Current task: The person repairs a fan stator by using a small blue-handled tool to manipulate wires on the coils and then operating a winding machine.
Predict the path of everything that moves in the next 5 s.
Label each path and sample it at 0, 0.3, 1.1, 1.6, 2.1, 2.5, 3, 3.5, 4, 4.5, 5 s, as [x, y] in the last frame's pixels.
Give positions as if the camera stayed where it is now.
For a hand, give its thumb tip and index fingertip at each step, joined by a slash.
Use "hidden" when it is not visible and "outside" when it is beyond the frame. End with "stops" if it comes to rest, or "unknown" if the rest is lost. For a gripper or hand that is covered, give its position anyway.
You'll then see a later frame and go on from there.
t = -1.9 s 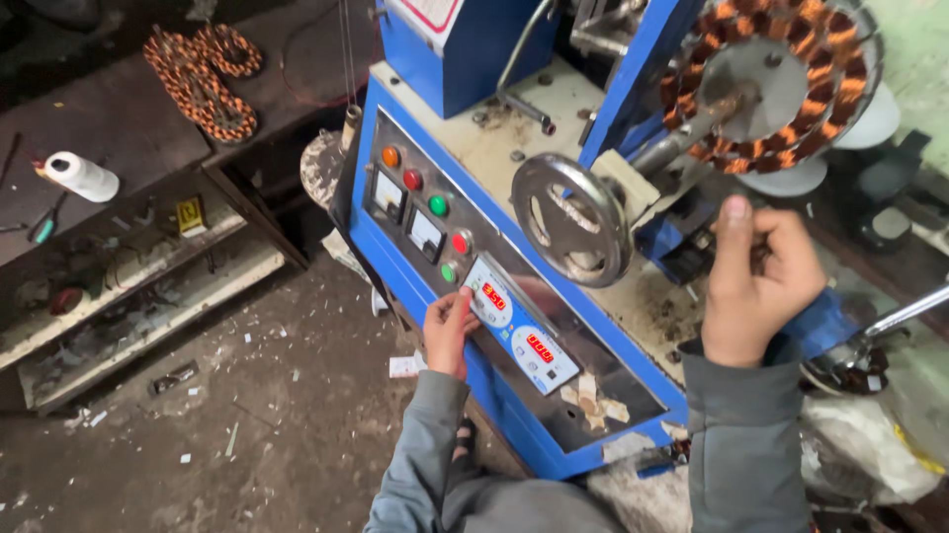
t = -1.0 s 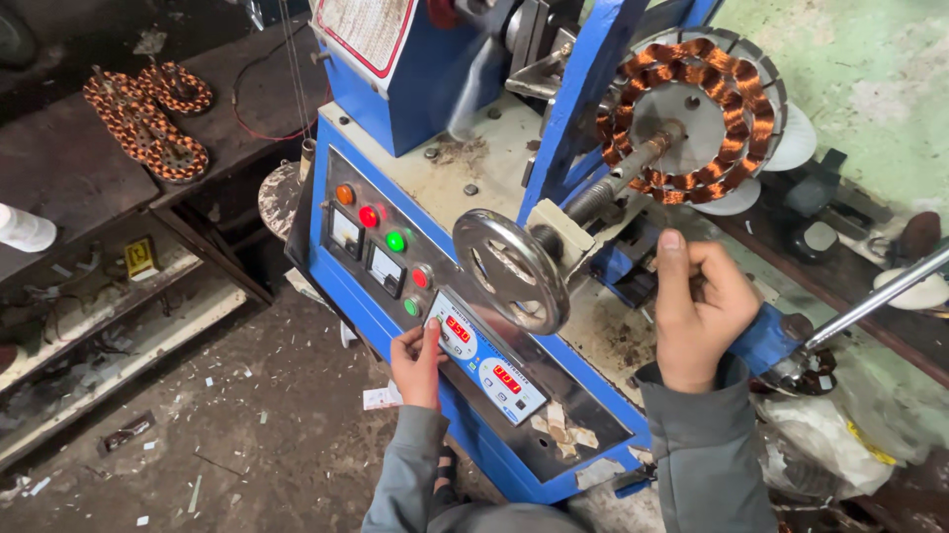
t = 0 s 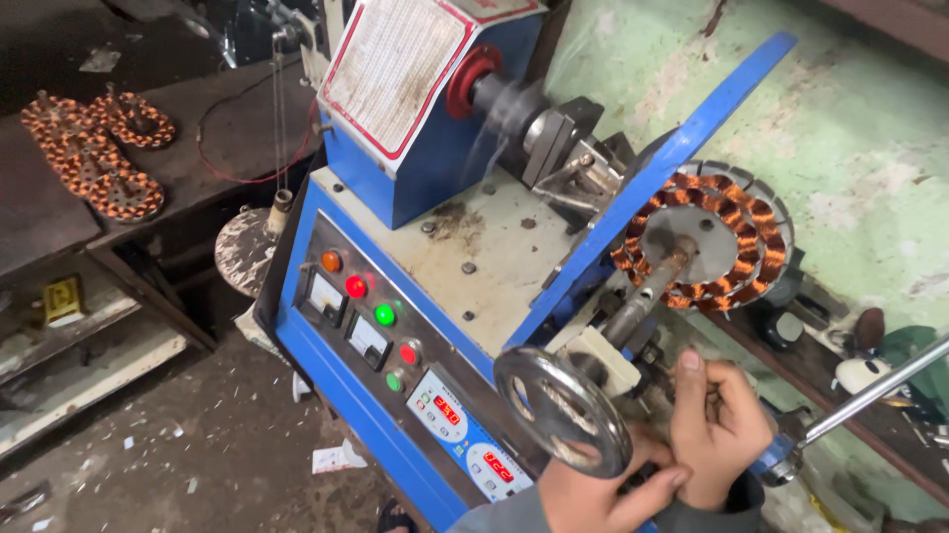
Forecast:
left hand: [676, 486]/[659, 472] [688, 466]/[645, 447] [680, 461]/[652, 436] [678, 454]/[650, 436] [677, 451]/[650, 430] [674, 452]/[649, 434] [675, 450]/[649, 436] [671, 451]/[647, 437] stops

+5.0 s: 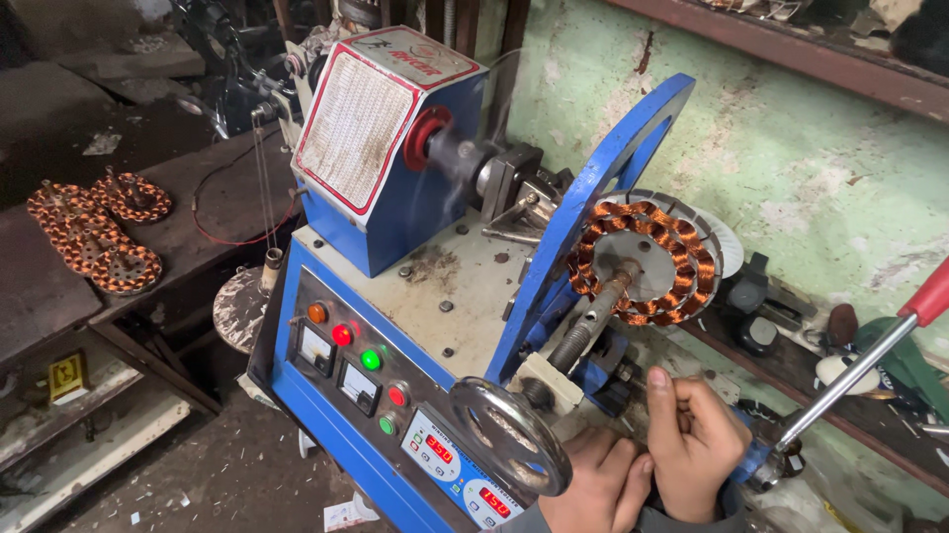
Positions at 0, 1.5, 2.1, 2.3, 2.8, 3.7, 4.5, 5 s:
left hand: [652, 463]/[629, 461] [649, 460]/[628, 461] [625, 462]/[639, 432] [628, 462]/[638, 434] [626, 462]/[640, 432] [631, 460]/[639, 436] [632, 454]/[636, 429] [593, 322]/[606, 323]
right hand: [657, 373]/[660, 399] [662, 373]/[664, 401] [658, 373]/[661, 398] [658, 374]/[660, 399] [655, 373]/[660, 400] [658, 377]/[661, 402] [667, 382]/[665, 410] [659, 392]/[670, 398]

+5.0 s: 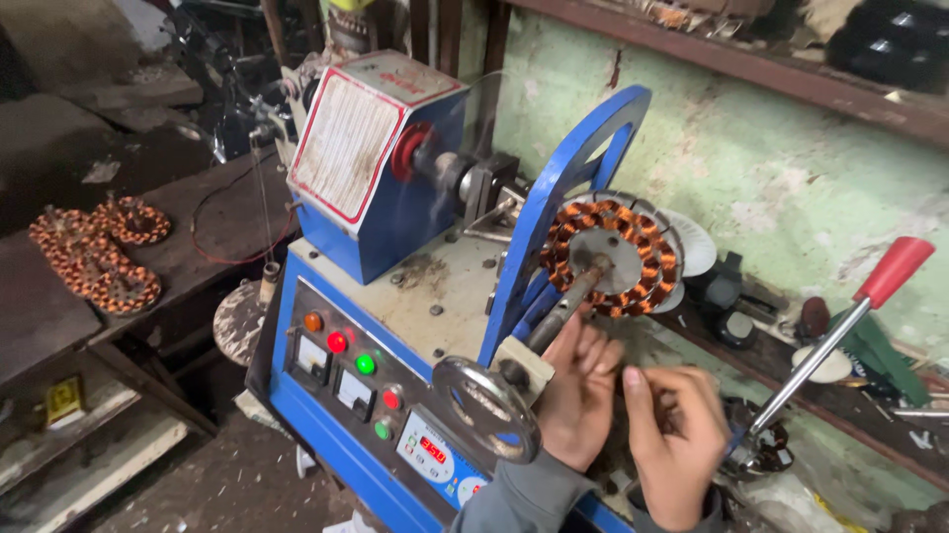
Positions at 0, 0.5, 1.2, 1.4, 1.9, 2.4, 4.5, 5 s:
metal lever with red grip: [833, 339] [833, 339] [833, 339] [833, 339] [833, 339] [833, 339] [817, 361] [817, 363]
thin copper wire end: [626, 360] [561, 280] [617, 342] [594, 275] [578, 285] [591, 315] hidden hidden
left hand: [572, 315]/[585, 315] [548, 308]/[562, 282] [557, 318]/[577, 313] [538, 316]/[562, 303] [561, 330]/[562, 296] [552, 328]/[569, 326] [385, 477]/[363, 473] [585, 93]/[561, 73]
right hand: [636, 376]/[646, 381] [568, 292]/[559, 265] [629, 353]/[636, 337] [605, 297]/[612, 263] [599, 289]/[613, 260] [601, 333]/[608, 316] [845, 272]/[885, 242] [846, 285]/[867, 251]

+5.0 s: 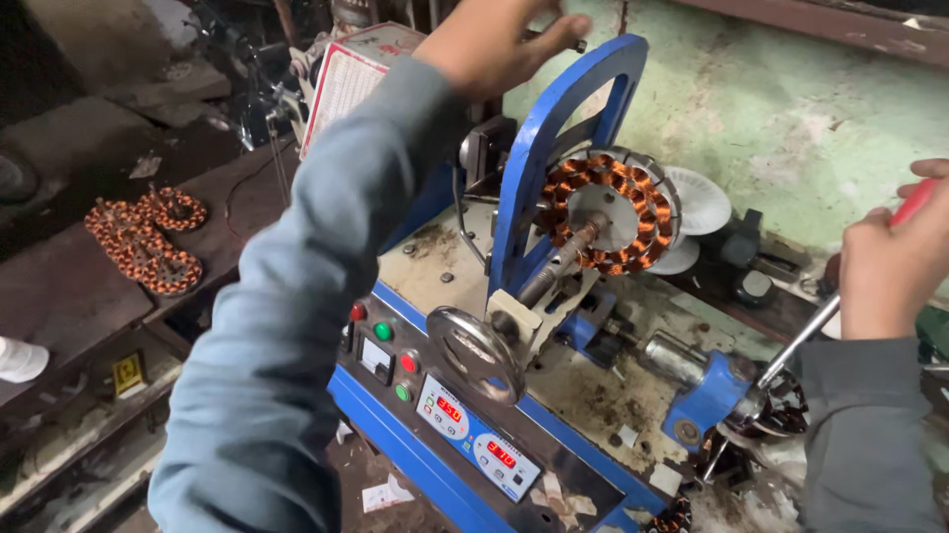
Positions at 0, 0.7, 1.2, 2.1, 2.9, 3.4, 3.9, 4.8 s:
fan stator with copper coils: [608, 212] [608, 212] [608, 212] [608, 212] [637, 229] [638, 230] [638, 230] [647, 214]
metal lever with red grip: [838, 301] [840, 238] [825, 196] [703, 507] [703, 507] [703, 507] [703, 507] hidden
thin copper wire strand: [571, 21] [466, 224] [454, 260] [475, 228] [583, 240] [547, 233] [577, 242] [641, 238]
left hand: [591, 30]/[567, 12] [469, 237]/[438, 223] [444, 267]/[420, 256] [463, 236]/[461, 223] [568, 251]/[569, 252] [552, 243]/[526, 247] [552, 260]/[540, 224] [597, 232]/[593, 178]
right hand: [884, 230]/[908, 192] [883, 153]/[905, 156] [892, 160]/[914, 159] [796, 319]/[797, 329] [602, 210]/[592, 177] [557, 240]/[560, 232] [593, 238]/[602, 232] [664, 258]/[674, 245]

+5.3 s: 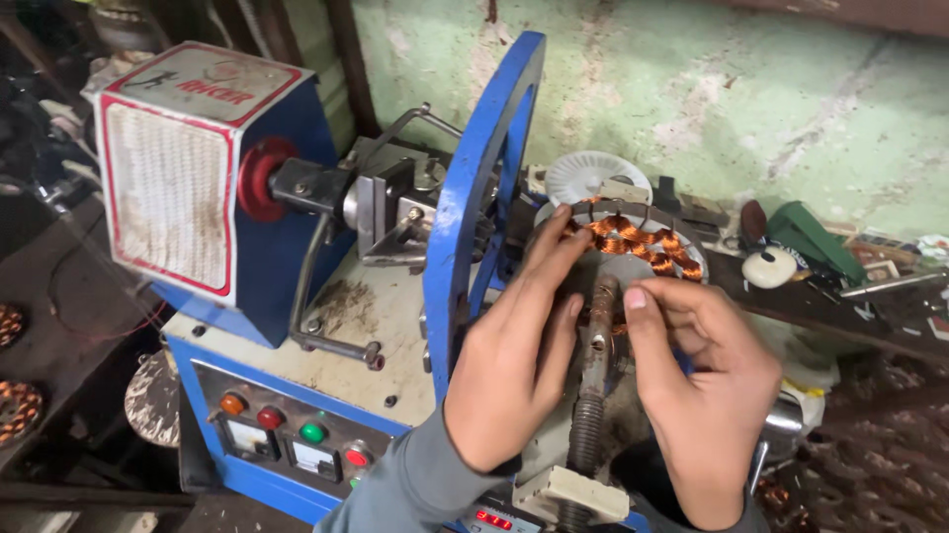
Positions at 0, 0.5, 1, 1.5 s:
thin copper wire strand: [623, 281] [639, 296] [650, 330] [660, 335]
left hand: [574, 304]/[576, 233] [582, 320]/[578, 289] [617, 342]/[630, 332] [638, 342]/[645, 339]
right hand: [635, 301]/[640, 288] [682, 327]/[695, 312] [655, 334]/[670, 325] [671, 341]/[679, 324]

